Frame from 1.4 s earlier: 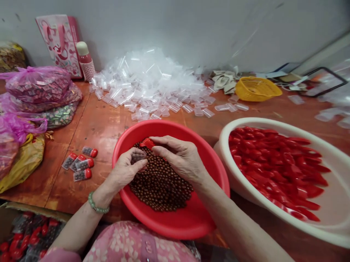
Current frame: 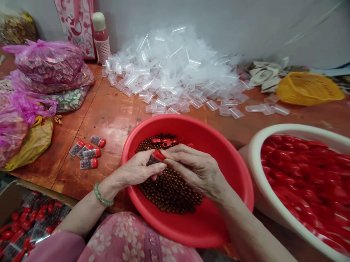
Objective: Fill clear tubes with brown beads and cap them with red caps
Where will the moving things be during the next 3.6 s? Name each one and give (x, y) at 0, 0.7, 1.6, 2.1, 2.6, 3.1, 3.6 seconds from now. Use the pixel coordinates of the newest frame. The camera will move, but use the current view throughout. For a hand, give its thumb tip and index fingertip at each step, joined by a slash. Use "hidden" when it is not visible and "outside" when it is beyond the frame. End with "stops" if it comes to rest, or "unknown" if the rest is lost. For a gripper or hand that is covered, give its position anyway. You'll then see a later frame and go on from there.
clear plastic tube: (153, 160) (155, 155) (151, 161) (42, 225) hidden hidden hidden
red cap: (159, 155) (160, 149) (153, 155) (48, 216) hidden hidden hidden
left hand: (172, 164)/(167, 166) (167, 157)/(163, 166) (167, 162)/(163, 169) (54, 216)/(58, 205) (130, 127)/(133, 122) (152, 109)/(157, 103) (153, 114)/(157, 112)
right hand: (167, 161)/(157, 159) (156, 169)/(156, 143) (149, 170)/(147, 148) (153, 177)/(148, 163) (155, 168)/(150, 163) (160, 162)/(158, 159) (178, 146)/(174, 136)

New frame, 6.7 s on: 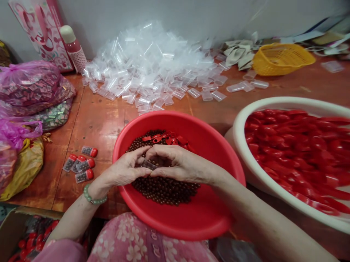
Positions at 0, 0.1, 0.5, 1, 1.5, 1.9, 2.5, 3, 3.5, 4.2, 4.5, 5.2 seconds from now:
clear plastic tube: (148, 164) (148, 164) (145, 162) (142, 159) (137, 155) (145, 169) (147, 169) (148, 168) (145, 164) (141, 159) (141, 161) (142, 158)
red cap: hidden hidden hidden (147, 139) (152, 140) (147, 164) (151, 164) (155, 164) (155, 155) (148, 155) (146, 158) (144, 152)
left hand: (156, 175)/(161, 150) (156, 173)/(161, 151) (152, 170)/(156, 148) (149, 164)/(153, 160) (150, 158)/(146, 153) (161, 173)/(158, 171) (161, 171)/(156, 173) (161, 172)/(164, 159) (152, 159)/(158, 151) (153, 163)/(153, 152) (158, 165)/(153, 157) (157, 165)/(155, 159)
right hand: (151, 172)/(145, 165) (150, 172)/(149, 168) (152, 168)/(163, 168) (152, 140)/(149, 139) (155, 141)/(148, 138) (155, 161)/(155, 163) (156, 165)/(159, 168) (159, 163)/(159, 166) (165, 152)/(167, 145) (153, 158)/(146, 158) (152, 163)/(146, 162) (147, 154)/(140, 148)

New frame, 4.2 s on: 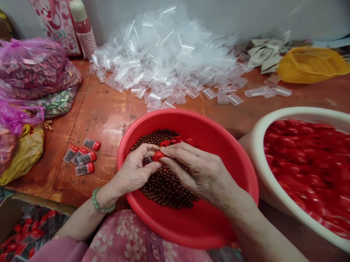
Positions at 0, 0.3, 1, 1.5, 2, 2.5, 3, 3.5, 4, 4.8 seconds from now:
red cap: (158, 155) (156, 158) (155, 151) (155, 151) (155, 149) (156, 149) (160, 157) hidden hidden hidden
left hand: (163, 164)/(163, 152) (170, 167)/(163, 157) (169, 167)/(166, 160) (168, 164)/(161, 165) (161, 169)/(165, 169) (153, 150)/(162, 166) (171, 171)/(165, 170) (165, 159)/(168, 152) (165, 165)/(167, 158) (170, 168)/(169, 160)
right hand: (165, 159)/(157, 158) (163, 164)/(156, 162) (159, 153)/(152, 147) (156, 160)/(148, 146) (148, 168)/(147, 143) (143, 168)/(145, 143) (157, 157)/(149, 154) (154, 175)/(152, 173) (169, 144)/(165, 146) (179, 134)/(173, 138)

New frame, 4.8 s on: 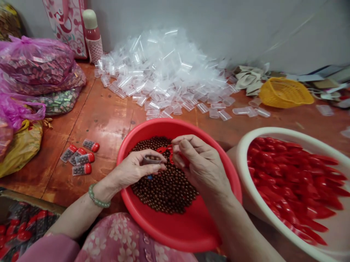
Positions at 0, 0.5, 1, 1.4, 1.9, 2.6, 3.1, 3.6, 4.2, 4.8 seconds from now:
clear plastic tube: (152, 160) (147, 160) (142, 159) (149, 162) (147, 163) (149, 170) (154, 175) (148, 175) (139, 177) (79, 225)
red cap: hidden hidden (153, 157) (158, 150) (151, 155) (153, 163) (153, 164) (146, 157) (140, 160) (82, 208)
left hand: (168, 173)/(167, 165) (169, 168)/(168, 166) (166, 167)/(166, 161) (168, 173)/(166, 164) (163, 172)/(161, 170) (163, 179)/(160, 179) (165, 177)/(160, 172) (155, 161)/(155, 171) (138, 148)/(140, 159) (77, 192)/(90, 197)
right hand: (178, 142)/(172, 145) (146, 146)/(148, 157) (151, 158)/(144, 140) (159, 151)/(158, 146) (154, 158)/(151, 156) (156, 166)/(154, 167) (147, 177)/(147, 159) (142, 171)/(144, 152) (138, 172)/(137, 154) (155, 169)/(153, 165)

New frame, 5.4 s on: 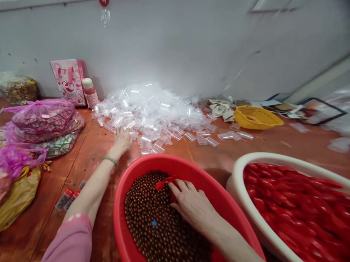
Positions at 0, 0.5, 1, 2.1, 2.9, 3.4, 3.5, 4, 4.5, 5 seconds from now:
clear plastic tube: hidden hidden hidden (160, 190) (157, 189) (156, 188) (155, 187) (156, 192) (153, 193) (147, 187)
left hand: (132, 136)/(129, 131) (137, 146)/(136, 142) (133, 153)/(137, 149) (157, 195)/(153, 178) (147, 168)/(157, 179) (165, 200)/(162, 177) (165, 198)/(161, 177) (165, 201)/(166, 195) (161, 201)/(161, 195) (156, 194)/(154, 188)
right hand: (175, 201)/(168, 184) (172, 201)/(164, 187) (183, 206)/(172, 206) (160, 198)/(157, 190) (147, 199)/(141, 195) (158, 198)/(151, 189) (158, 196)/(150, 189) (153, 220)/(146, 210) (140, 219)/(135, 198) (143, 204)/(139, 201)

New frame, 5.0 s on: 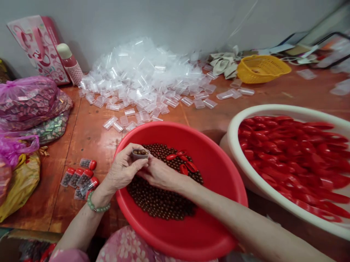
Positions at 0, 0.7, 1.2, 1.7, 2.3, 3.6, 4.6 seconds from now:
clear plastic tube: (140, 155) (146, 167) (139, 163) (138, 162) (134, 157) (139, 163) (135, 160)
red cap: hidden hidden (160, 169) (156, 168) (154, 163) (141, 154) (136, 152)
left hand: (149, 160)/(147, 155) (158, 175)/(157, 169) (156, 169)/(148, 165) (156, 170)/(145, 164) (152, 166)/(143, 159) (155, 169)/(150, 170) (146, 162)/(143, 171)
right hand: (139, 171)/(136, 170) (156, 173)/(150, 170) (156, 146)/(157, 142) (152, 149)/(157, 153) (160, 165)/(156, 164) (140, 157)/(138, 150) (135, 168)/(134, 147)

